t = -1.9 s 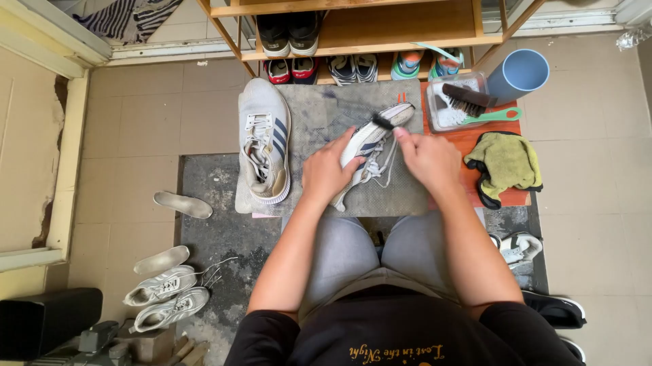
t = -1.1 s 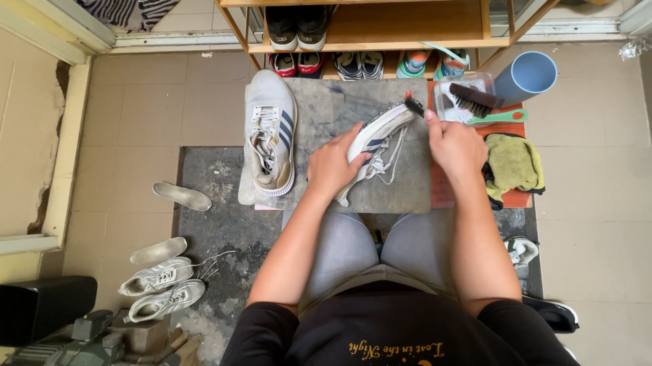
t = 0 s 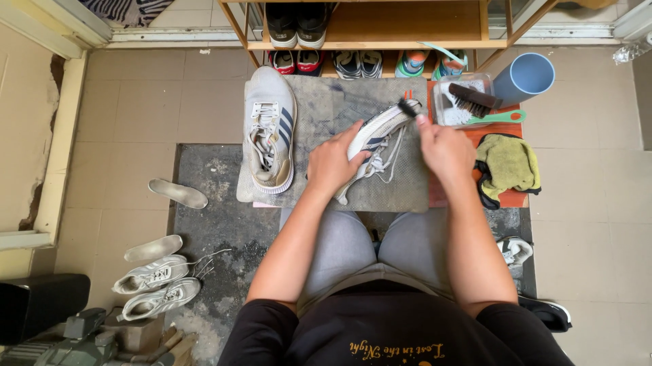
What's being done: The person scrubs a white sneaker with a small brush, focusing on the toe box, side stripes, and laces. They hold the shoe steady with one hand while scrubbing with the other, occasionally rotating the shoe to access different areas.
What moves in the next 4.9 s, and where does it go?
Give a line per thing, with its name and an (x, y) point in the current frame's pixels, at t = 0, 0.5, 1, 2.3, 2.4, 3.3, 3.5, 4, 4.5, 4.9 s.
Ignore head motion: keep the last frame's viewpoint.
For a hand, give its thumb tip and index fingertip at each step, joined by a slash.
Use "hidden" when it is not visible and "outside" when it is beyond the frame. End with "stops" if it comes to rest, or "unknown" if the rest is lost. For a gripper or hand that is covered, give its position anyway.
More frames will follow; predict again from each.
white sneaker with navy stripes: (374, 140) (374, 140) (370, 143) (370, 147) (370, 143) (368, 142) (369, 143) (359, 142) (362, 140) (360, 147)
small black brush: (414, 114) (389, 128) (421, 107) (378, 129) (386, 123) (407, 124) (394, 134) (368, 154) (364, 149) (381, 137)
left hand: (365, 156)/(361, 122) (364, 156)/(361, 123) (365, 157)/(360, 123) (369, 155)/(352, 115) (370, 155)/(352, 114) (365, 158)/(353, 133) (365, 157)/(353, 132) (354, 171)/(344, 133) (354, 180)/(345, 134) (352, 178)/(340, 136)
right hand: (417, 124)/(418, 143) (395, 131)/(407, 148) (420, 107)/(439, 112) (364, 129)/(389, 128) (374, 118)/(399, 121) (402, 125)/(421, 128) (388, 137)/(405, 137) (358, 158)/(377, 154) (355, 152)/(374, 148) (373, 138)/(392, 139)

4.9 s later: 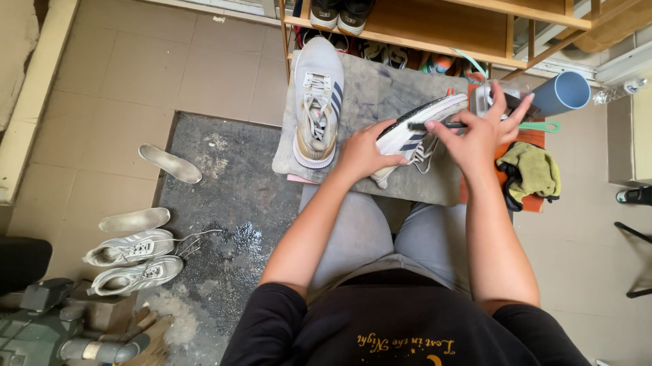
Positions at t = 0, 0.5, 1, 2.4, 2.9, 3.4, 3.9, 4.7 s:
small black brush: (441, 125) (411, 136) (435, 126) (444, 129) (432, 135) (423, 149) (447, 134) (415, 156)
right hand: (432, 125)/(452, 128) (397, 134)/(416, 135) (421, 120)/(442, 126) (435, 122)/(449, 130) (422, 134)/(442, 138) (412, 149)/(432, 152) (432, 132)/(454, 140) (403, 156)/(424, 150)

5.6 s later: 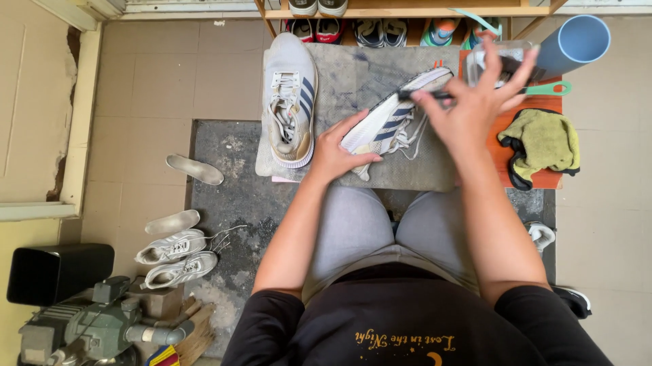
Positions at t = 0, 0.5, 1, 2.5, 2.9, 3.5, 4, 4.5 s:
small black brush: (431, 96) (391, 125) (446, 88) (446, 75) (445, 75) (452, 73) (451, 76) (425, 86)
right hand: (410, 88)/(439, 98) (373, 129)/(402, 127) (424, 83)/(458, 96) (424, 71)/(453, 83) (423, 71)/(452, 79) (430, 69)/(456, 78) (429, 73)/(456, 86) (405, 85)/(434, 91)

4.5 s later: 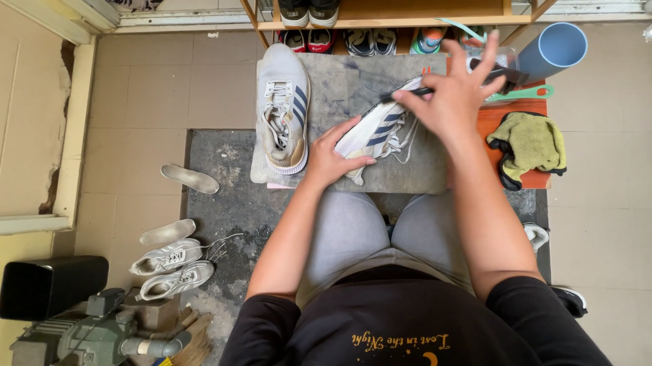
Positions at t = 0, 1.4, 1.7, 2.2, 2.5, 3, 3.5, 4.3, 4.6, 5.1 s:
small black brush: (414, 93) (452, 97) (448, 94) (429, 98) (432, 98) (426, 99) (440, 92) stops
right hand: (394, 92)/(422, 97) (461, 114)/(464, 106) (459, 110)/(456, 100) (440, 117)/(436, 107) (445, 116)/(440, 107) (439, 114)/(435, 106) (452, 100)/(451, 112) (451, 96)/(443, 116) (449, 97)/(445, 119) (448, 95)/(449, 114)

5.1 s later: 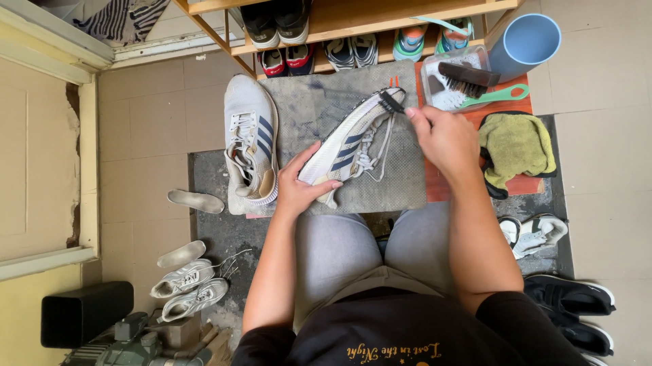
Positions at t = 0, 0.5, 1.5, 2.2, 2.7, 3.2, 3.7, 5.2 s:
small black brush: (398, 107) (401, 104) (412, 101) (390, 113) (405, 101) (394, 117) (379, 116) (399, 112)
right hand: (410, 111)/(416, 128) (412, 106)/(419, 122) (423, 104)/(431, 118) (399, 120)/(411, 128) (413, 109)/(426, 118) (398, 121)/(413, 130) (384, 125)/(400, 134) (387, 112)/(409, 115)

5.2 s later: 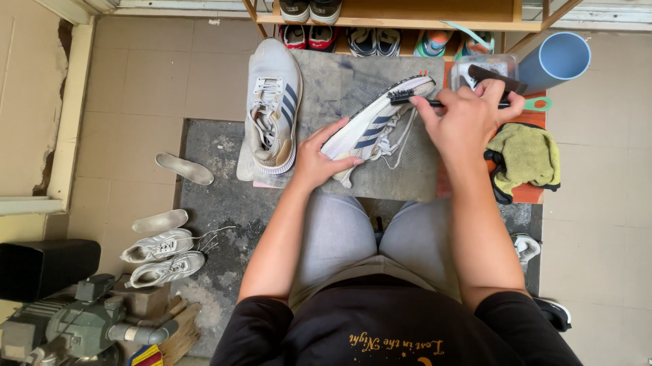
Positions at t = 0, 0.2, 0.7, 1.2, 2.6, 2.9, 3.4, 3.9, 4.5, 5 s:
small black brush: (430, 103) (382, 121) (383, 139) (360, 157) (391, 128) (386, 120) (367, 131) (394, 115) (371, 143) (409, 117)
left hand: (360, 162)/(346, 121) (360, 164)/(346, 123) (360, 165)/(345, 122) (360, 166)/(346, 121) (325, 136)/(338, 125) (324, 136)/(337, 124) (324, 136)/(337, 125) (357, 164)/(340, 124) stops
right hand: (418, 101)/(439, 107) (377, 123)/(397, 131) (375, 145)/(398, 154) (371, 165)/(374, 160) (382, 119)/(405, 128) (377, 107)/(405, 127) (352, 128)/(387, 134) (377, 106)/(413, 127) (356, 143)/(388, 146) (394, 109)/(425, 125)

